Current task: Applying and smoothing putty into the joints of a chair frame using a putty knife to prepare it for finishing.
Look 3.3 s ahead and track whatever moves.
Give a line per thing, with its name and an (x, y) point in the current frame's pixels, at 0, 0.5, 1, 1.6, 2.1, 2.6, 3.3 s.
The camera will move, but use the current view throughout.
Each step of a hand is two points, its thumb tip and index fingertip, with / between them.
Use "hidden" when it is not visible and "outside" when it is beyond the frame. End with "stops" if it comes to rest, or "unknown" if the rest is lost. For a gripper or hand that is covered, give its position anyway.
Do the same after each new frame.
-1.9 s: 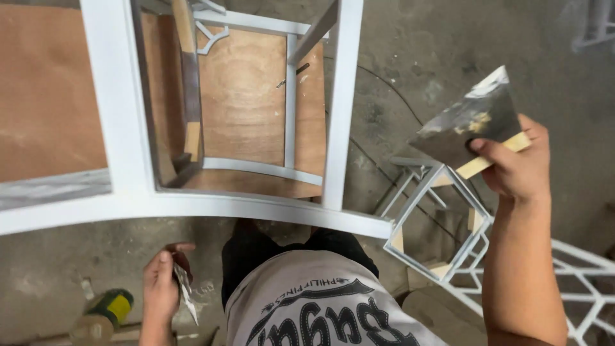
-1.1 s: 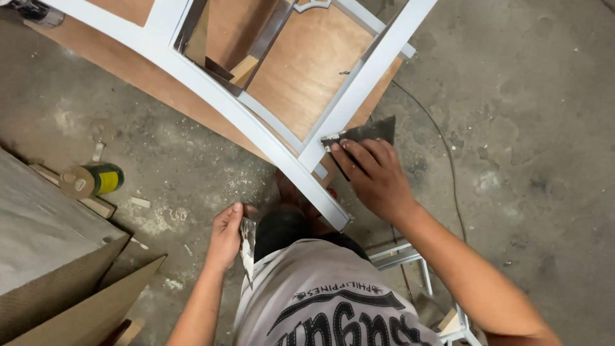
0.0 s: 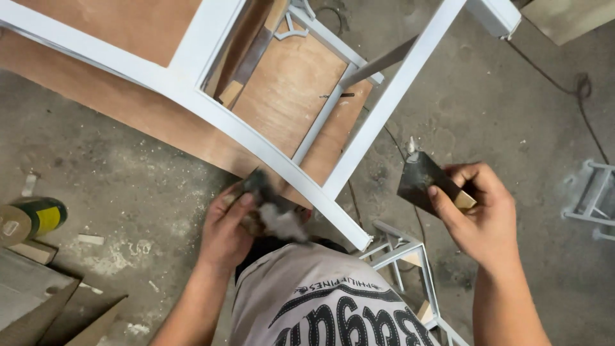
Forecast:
wide scraper with flat wooden grip: (430, 183) (379, 170) (403, 165) (533, 143) (594, 171) (549, 88) (543, 40)
putty knife loaded with white putty: (272, 209) (305, 161) (326, 152) (442, 179) (465, 180) (439, 163) (465, 100)
left hand: (251, 197)/(259, 188) (288, 160)/(303, 162) (305, 151)/(319, 161) (434, 158)/(428, 176) (462, 168)/(454, 166) (437, 133)/(390, 94) (468, 65)/(436, 13)
right hand: (436, 189)/(456, 192) (384, 206)/(351, 171) (415, 197)/(382, 167) (524, 187)/(497, 184) (611, 180)/(569, 172) (556, 100)/(571, 82) (551, 50)/(545, 16)

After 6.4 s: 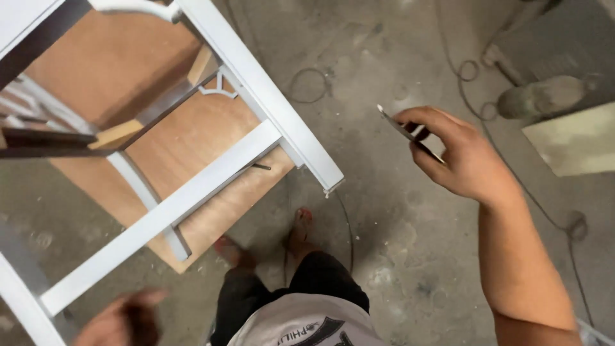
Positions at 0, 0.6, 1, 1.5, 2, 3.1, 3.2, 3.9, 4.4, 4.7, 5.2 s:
wide scraper with flat wooden grip: (408, 135) (412, 130) (346, 123) (363, 105) (352, 126) (383, 116) (366, 105) (386, 147) (314, 147) (304, 151) (308, 173)
putty knife loaded with white putty: hidden (323, 251) (300, 271) (240, 276) (246, 277) (248, 287) (250, 284) (245, 284) (240, 281) (234, 281) (223, 280)
left hand: (161, 302)/(164, 282) (338, 222)/(332, 169) (327, 236)/(329, 185) (266, 239)/(251, 207) (263, 242)/(246, 206) (257, 243)/(240, 218) (259, 239)/(243, 215) (253, 236)/(241, 209) (250, 238)/(239, 209) (243, 239)/(238, 209) (237, 241)/(234, 210)
right hand: (418, 144)/(399, 120) (420, 139)/(402, 122) (366, 134)/(328, 116) (366, 145)/(321, 136) (358, 165)/(312, 167) (385, 153)/(348, 150) (371, 141)/(331, 139) (410, 178)/(344, 181) (342, 163)/(315, 150) (332, 168)/(324, 164) (321, 183)/(342, 191)

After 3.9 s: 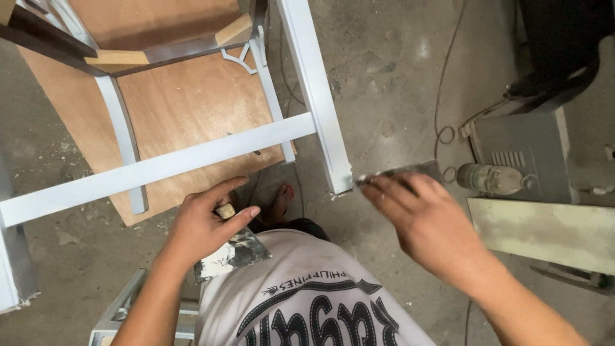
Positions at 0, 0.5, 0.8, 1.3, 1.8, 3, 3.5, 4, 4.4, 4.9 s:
wide scraper with flat wooden grip: (406, 176) (349, 153) (336, 153) (334, 173) (348, 199) (388, 143) (394, 127) (403, 131) (384, 156) (364, 125)
putty knife loaded with white putty: (232, 252) (224, 248) (216, 246) (207, 242) (206, 239) (309, 274) (303, 247) (276, 268) (277, 285) (284, 276)
left hand: (255, 211)/(248, 182) (249, 211)/(244, 181) (241, 210)/(242, 180) (236, 210)/(238, 180) (232, 198)/(233, 175) (288, 228)/(284, 222) (282, 208)/(243, 188) (259, 238)/(236, 229) (247, 265)/(258, 277) (257, 255)/(272, 256)
right hand: (414, 207)/(361, 190) (370, 176)/(346, 155) (359, 177)/(349, 170) (347, 186)/(358, 198) (359, 215)/(358, 210) (402, 146)/(404, 135) (401, 133)/(403, 123) (408, 132)/(416, 128) (389, 156)/(390, 150) (369, 129)/(373, 123)

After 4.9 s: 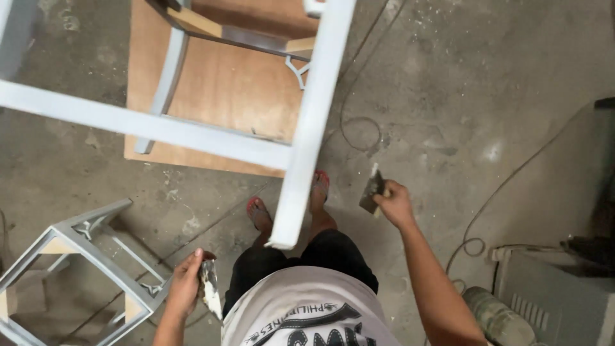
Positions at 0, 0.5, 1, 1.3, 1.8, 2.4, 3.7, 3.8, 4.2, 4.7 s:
wide scraper with flat wooden grip: (374, 191) (360, 141) (343, 130) (340, 125) (350, 134) (263, 240) outside outside outside outside
putty knife loaded with white putty: (209, 286) (260, 298) (262, 300) (252, 300) (245, 297) (194, 312) outside outside outside outside
left hand: (199, 250)/(213, 260) (243, 251)/(251, 268) (236, 267)/(255, 280) (223, 274)/(247, 276) (211, 277)/(242, 272) (174, 312)/(179, 301) outside outside outside outside
right hand: (376, 197)/(383, 195) (364, 152)/(356, 130) (352, 141)/(338, 120) (348, 136)/(335, 116) (354, 144)/(343, 126) (267, 247)/(274, 239) outside outside outside outside

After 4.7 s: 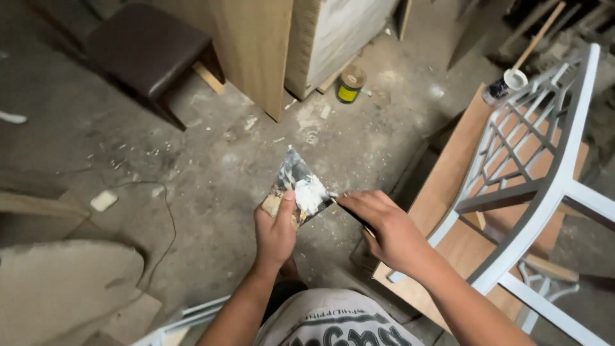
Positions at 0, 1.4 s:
wide scraper with flat wooden grip: (354, 213) (394, 106)
putty knife loaded with white putty: (296, 190) (328, 35)
left hand: (288, 198)/(298, 205) (322, 35)/(322, 44)
right hand: (366, 227)/(339, 201) (402, 108)/(406, 107)

